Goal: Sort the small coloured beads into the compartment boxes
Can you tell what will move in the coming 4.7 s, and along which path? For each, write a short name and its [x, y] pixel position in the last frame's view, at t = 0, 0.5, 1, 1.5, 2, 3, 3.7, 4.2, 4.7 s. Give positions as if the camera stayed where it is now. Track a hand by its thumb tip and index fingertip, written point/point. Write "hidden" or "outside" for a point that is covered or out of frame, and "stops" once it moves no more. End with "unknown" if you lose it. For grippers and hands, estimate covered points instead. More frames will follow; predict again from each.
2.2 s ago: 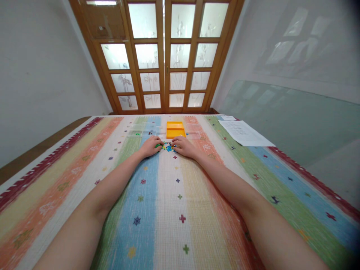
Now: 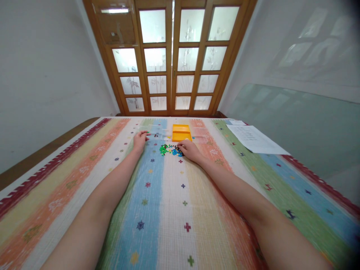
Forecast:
small green bead: hidden hidden hidden hidden hidden [160, 141] [156, 137] [151, 134] [142, 133]
left hand: [147, 134]/[148, 132] [142, 134]/[142, 132] [142, 134]/[140, 130] [160, 144]/[162, 143] [164, 149]/[165, 149] [161, 142]/[162, 143] [157, 138]/[157, 136] [151, 135]/[152, 133] [144, 132]/[144, 133]

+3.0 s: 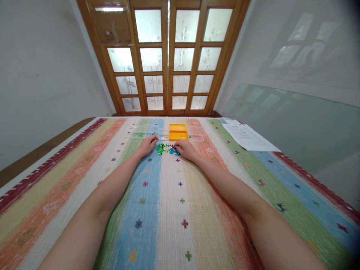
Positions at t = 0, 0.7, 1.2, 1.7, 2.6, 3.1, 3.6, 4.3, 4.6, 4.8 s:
small green bead: [157, 140] [152, 136] [147, 133] [139, 133] [140, 133] hidden hidden hidden hidden hidden
left hand: [157, 141]/[159, 142] [154, 138]/[154, 135] [148, 135]/[149, 133] [140, 132]/[141, 133] [140, 135]/[141, 131] [142, 135]/[142, 131] unknown

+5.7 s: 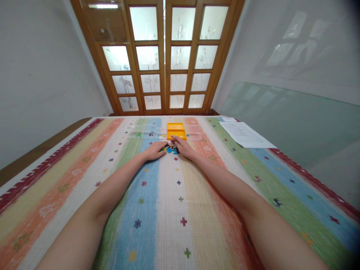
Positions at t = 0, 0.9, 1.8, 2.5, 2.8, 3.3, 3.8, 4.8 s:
small dark bead: hidden [180, 151] [171, 145] [151, 134] hidden hidden hidden hidden
left hand: [166, 152]/[170, 145] [171, 155]/[176, 149] [170, 146]/[171, 146] [150, 134]/[151, 132] [149, 134]/[150, 131] [150, 137]/[150, 131] [162, 146]/[164, 145] [167, 149]/[167, 150]
right hand: [175, 142]/[171, 137] [184, 153]/[184, 152] [173, 145]/[173, 147] [177, 142]/[177, 146] [177, 142]/[177, 146] [170, 153]/[165, 149] [170, 150]/[166, 149] [172, 146]/[171, 149]

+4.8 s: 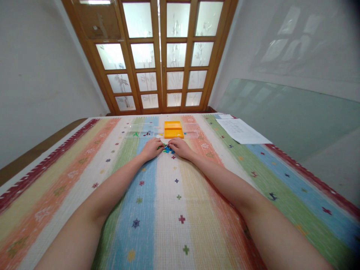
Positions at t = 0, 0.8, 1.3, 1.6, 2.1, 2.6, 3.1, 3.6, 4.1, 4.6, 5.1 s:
small dark bead: hidden [163, 145] [159, 141] [154, 136] hidden hidden hidden hidden hidden hidden hidden
small dark bead: hidden hidden hidden hidden hidden hidden hidden hidden [162, 145] [162, 143] [156, 138]
left hand: [164, 148]/[165, 149] [162, 149]/[164, 149] [159, 142]/[160, 142] [154, 137]/[155, 136] [155, 136]/[157, 130] [156, 138]/[158, 135] [159, 147]/[160, 148] [163, 148]/[161, 149] [162, 147]/[162, 148] [161, 145]/[162, 146] [157, 139]/[157, 139]
right hand: [169, 145]/[168, 148] [169, 145]/[168, 147] [169, 145]/[167, 147] [169, 145]/[168, 147] [168, 146]/[168, 147] [168, 145]/[168, 148] [169, 146]/[168, 148] [169, 146]/[168, 148] [169, 146]/[168, 148] [169, 146]/[168, 148] [175, 138]/[174, 144]

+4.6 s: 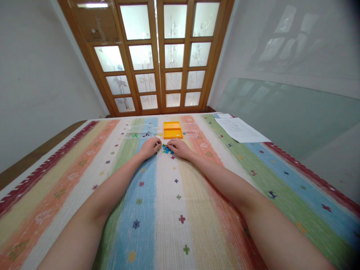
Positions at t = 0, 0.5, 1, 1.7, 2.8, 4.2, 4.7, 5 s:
small dark bead: [161, 143] [156, 138] hidden hidden hidden hidden hidden hidden
left hand: [161, 145]/[161, 146] [156, 139]/[157, 139] [154, 136]/[156, 134] [154, 142]/[155, 141] [154, 150]/[156, 150] [154, 137]/[156, 131] [154, 142]/[157, 140] [154, 148]/[156, 148]
right hand: [168, 146]/[167, 148] [174, 138]/[173, 144] [175, 137]/[174, 144] [174, 139]/[173, 145] [173, 140]/[172, 145] stops

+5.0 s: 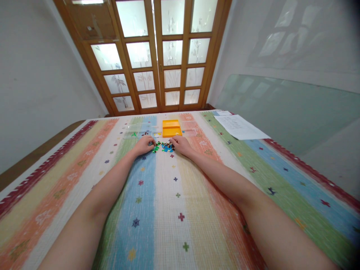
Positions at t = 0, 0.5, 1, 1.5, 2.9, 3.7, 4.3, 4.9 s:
left hand: [153, 147]/[156, 147] [156, 147]/[155, 147] [154, 145]/[155, 146] [153, 146]/[154, 147] [157, 142]/[159, 141] [163, 152]/[168, 148] [164, 153]/[169, 149] [162, 151]/[166, 151]
right hand: [171, 139]/[171, 145] [171, 139]/[171, 145] [170, 139]/[172, 145] [171, 140]/[172, 145] [170, 140]/[170, 144] [170, 144]/[168, 144] [173, 145]/[169, 146] [171, 147]/[168, 148]

